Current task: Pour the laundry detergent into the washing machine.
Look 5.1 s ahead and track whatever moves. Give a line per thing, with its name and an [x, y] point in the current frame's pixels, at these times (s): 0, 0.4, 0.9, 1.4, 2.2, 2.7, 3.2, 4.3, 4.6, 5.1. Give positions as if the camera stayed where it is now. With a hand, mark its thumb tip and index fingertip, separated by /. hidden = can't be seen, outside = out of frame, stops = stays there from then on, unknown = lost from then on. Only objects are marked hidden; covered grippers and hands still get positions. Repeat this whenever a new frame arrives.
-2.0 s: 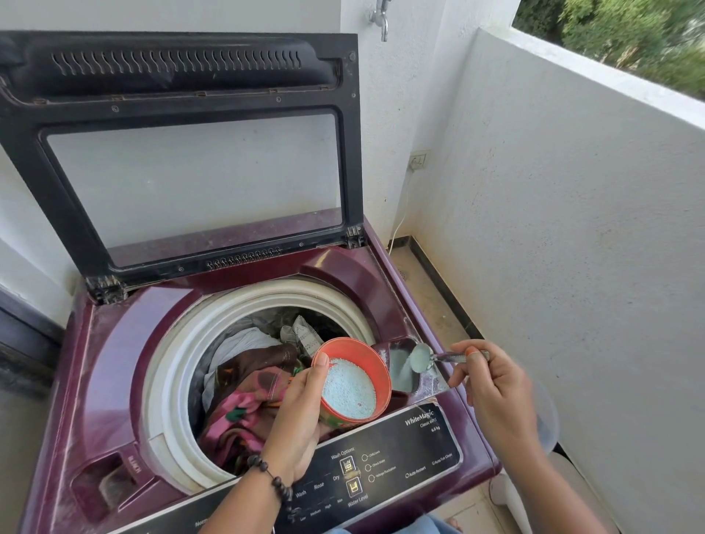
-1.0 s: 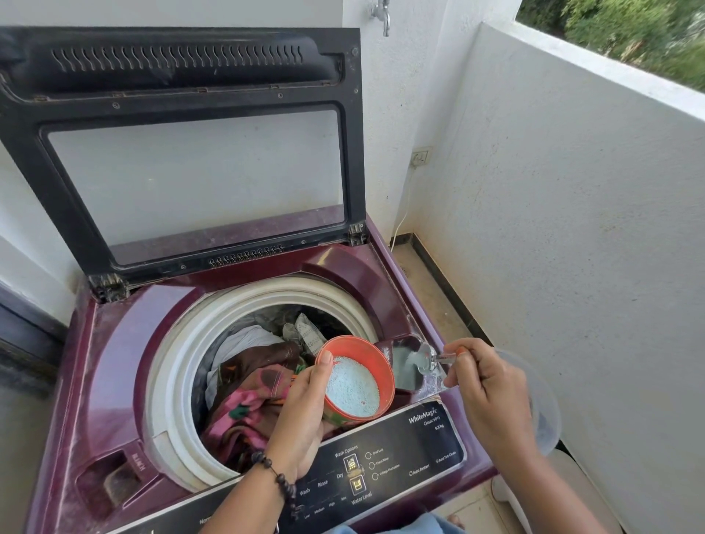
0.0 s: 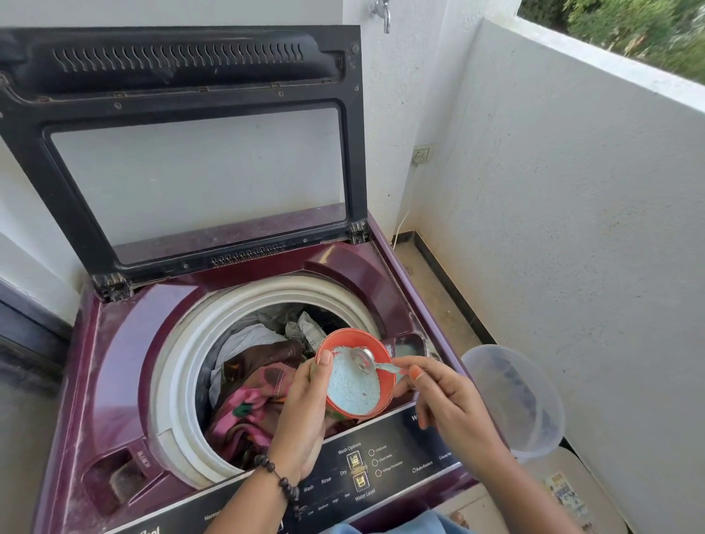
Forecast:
red detergent tub: [355, 373] [352, 370] [351, 368] [363, 371] [376, 371] [357, 364] stops
clear plastic spoon: [380, 366] [365, 389] [395, 374] [396, 363] [413, 354] [450, 341] [450, 339] [450, 344] stops
left hand: [328, 353]/[341, 354] [321, 351]/[341, 353] [313, 351]/[330, 349] [323, 356]/[342, 362] [344, 347]/[352, 363] [327, 356]/[331, 356] [323, 346]/[330, 349] [323, 347]/[325, 351] [329, 346]/[332, 350] [331, 349]/[334, 353]
right hand: [416, 368]/[393, 363] [408, 375]/[384, 381] [441, 366]/[417, 366] [440, 346]/[418, 350] [452, 341]/[438, 341] [489, 324]/[470, 327] [478, 320]/[463, 332] [471, 317]/[457, 332] [465, 319]/[454, 334] [460, 328]/[450, 343]

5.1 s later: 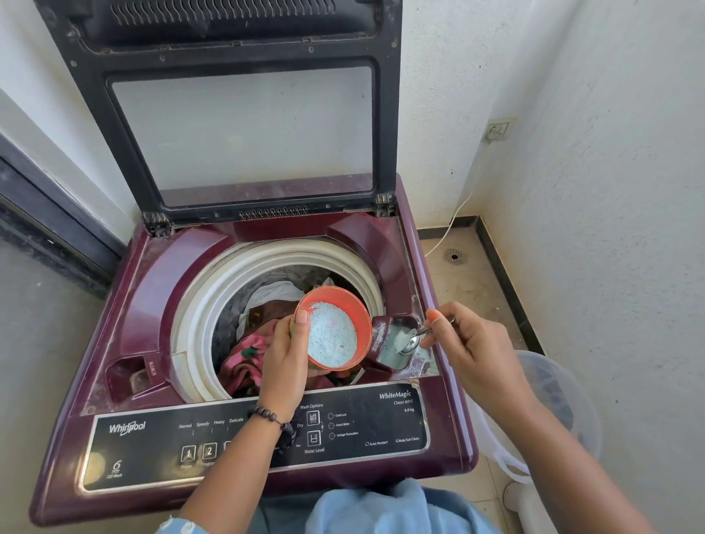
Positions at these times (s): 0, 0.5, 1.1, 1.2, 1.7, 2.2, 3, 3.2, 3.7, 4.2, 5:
red detergent tub: [333, 328] [336, 330] [332, 328] [333, 329] [335, 328] [329, 325] [331, 329] [334, 331] [338, 325] [388, 306] outside
clear plastic spoon: [421, 334] [419, 336] [411, 332] [410, 330] [411, 335] [363, 325] [349, 326] [343, 334] [351, 331] [406, 313] outside
left hand: [303, 311]/[316, 317] [305, 313]/[316, 316] [300, 313]/[310, 313] [301, 314]/[311, 314] [303, 306]/[314, 316] [289, 306]/[314, 311] [293, 307]/[326, 316] [294, 304]/[323, 313] [292, 310]/[329, 312] [331, 294]/[371, 302] outside
right hand: [432, 316]/[425, 331] [428, 314]/[425, 332] [417, 314]/[417, 328] [418, 314]/[418, 328] [423, 308]/[423, 328] [403, 316]/[383, 311] [384, 321]/[363, 320] [375, 332]/[356, 324] [358, 360]/[381, 314] [420, 340]/[415, 313] outside

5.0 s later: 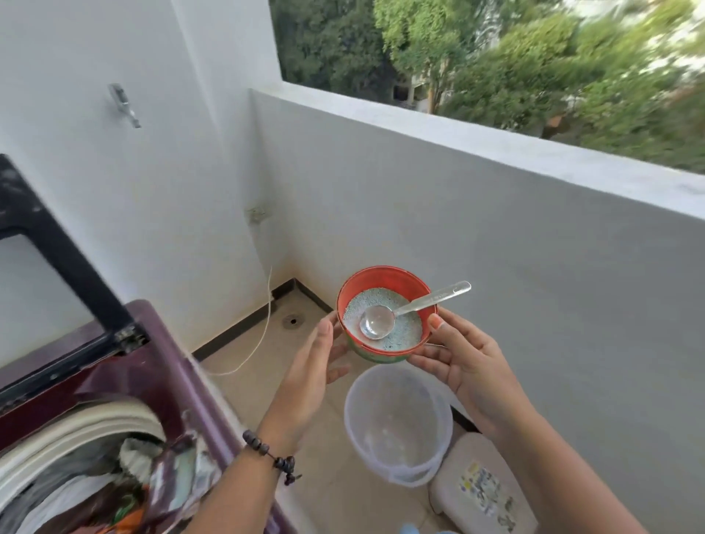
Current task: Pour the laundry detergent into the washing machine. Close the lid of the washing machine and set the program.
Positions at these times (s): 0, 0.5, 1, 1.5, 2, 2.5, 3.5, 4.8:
red detergent tub: [386, 314] [581, 232] [655, 178] [658, 172] [662, 172] [662, 172] hidden hidden
clear plastic spoon: [408, 308] [617, 226] [697, 170] [695, 164] [699, 164] [699, 164] hidden hidden
left hand: [326, 322]/[350, 308] [539, 218]/[522, 220] [643, 165]/[626, 167] [668, 145]/[677, 149] [611, 197]/[585, 172] [473, 278]/[451, 246] [291, 322]/[262, 292] outside
right hand: [433, 322]/[417, 308] [641, 237]/[626, 229] outside outside [660, 190]/[660, 189] [497, 281]/[521, 246] [301, 314]/[314, 270] outside

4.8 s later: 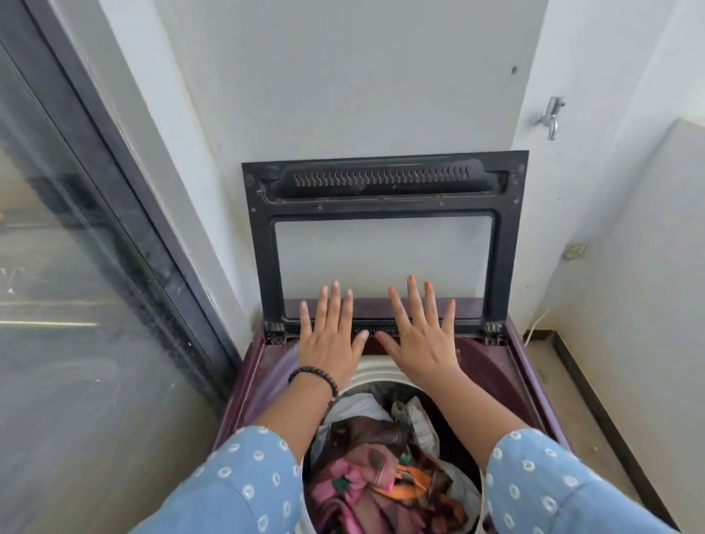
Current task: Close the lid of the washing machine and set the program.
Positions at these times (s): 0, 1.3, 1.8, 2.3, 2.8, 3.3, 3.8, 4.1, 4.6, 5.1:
washing machine lid with window: [383, 251] [380, 247] [380, 259] [379, 276] [379, 303] [381, 346] [379, 384] [379, 406] [381, 426] [379, 423]
left hand: [365, 326]/[346, 287] [362, 206]/[351, 143] [361, 223]/[344, 189] [374, 247]/[355, 204] [378, 292]/[345, 258] [380, 381]/[349, 342] [362, 474]/[350, 437] outside/[363, 486] [322, 474]/[361, 515] [318, 496]/[358, 527]
right hand: [378, 330]/[394, 289] [375, 199]/[394, 160] [372, 222]/[394, 178] [375, 250]/[409, 213] [368, 290]/[408, 266] [370, 374]/[405, 359] [383, 442]/[398, 426] [371, 506]/[403, 479] [374, 503]/[410, 527] [389, 506]/[406, 531]

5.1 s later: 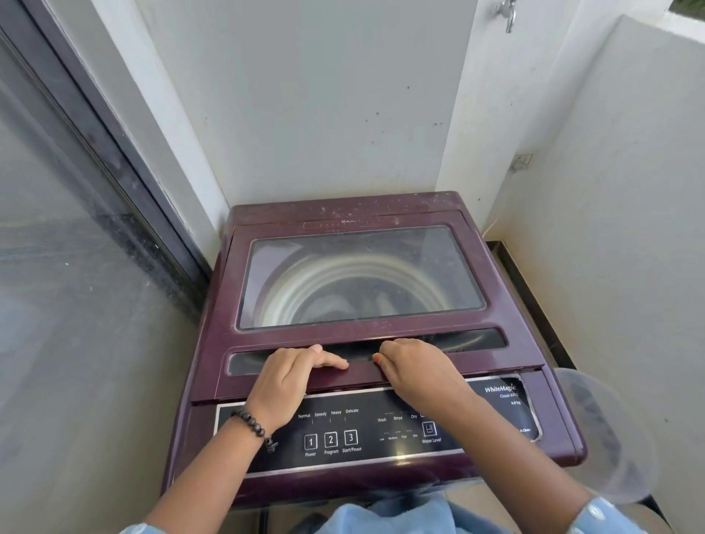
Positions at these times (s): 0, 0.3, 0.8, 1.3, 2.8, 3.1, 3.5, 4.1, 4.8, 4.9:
washing machine lid with window: [360, 291] [359, 294] [345, 318] stops
left hand: [314, 346]/[350, 366] [312, 350]/[348, 366] [301, 361]/[340, 366] [281, 375]/[326, 389] unknown
right hand: [374, 350]/[389, 364] [373, 353]/[389, 368] [378, 356]/[389, 374] [342, 417]/[358, 361] [303, 438]/[326, 367] [301, 436]/[328, 365] [298, 436]/[325, 366] [307, 462]/[316, 360] [315, 454]/[316, 362] [319, 453]/[319, 359]

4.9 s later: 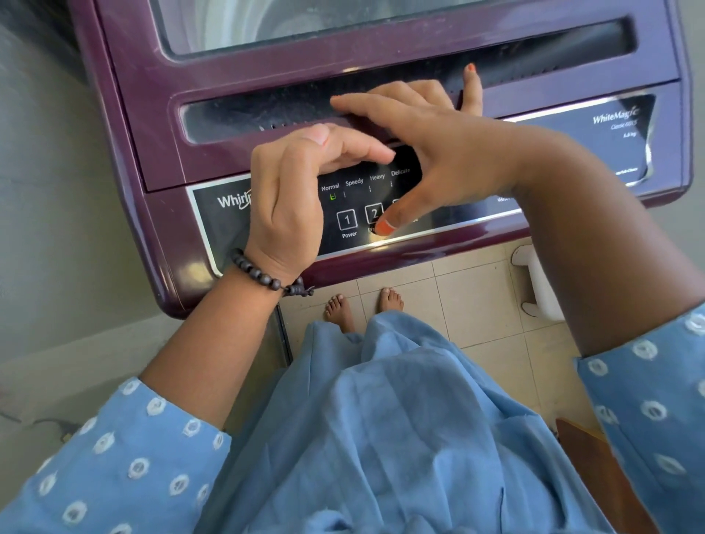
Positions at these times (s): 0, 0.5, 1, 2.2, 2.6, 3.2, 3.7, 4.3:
left hand: [310, 132]/[382, 140] [341, 130]/[407, 141] [332, 124]/[402, 134] [438, 102]/[492, 129] [474, 93]/[519, 116] [489, 92]/[526, 116] [490, 93]/[536, 111] [491, 95]/[535, 114]
right hand: [370, 232]/[338, 95] [369, 210]/[347, 68] [369, 212]/[348, 71] [491, 177]/[481, 53] [511, 164]/[494, 69] [510, 156]/[491, 79] [503, 152]/[493, 75] [529, 161]/[486, 84]

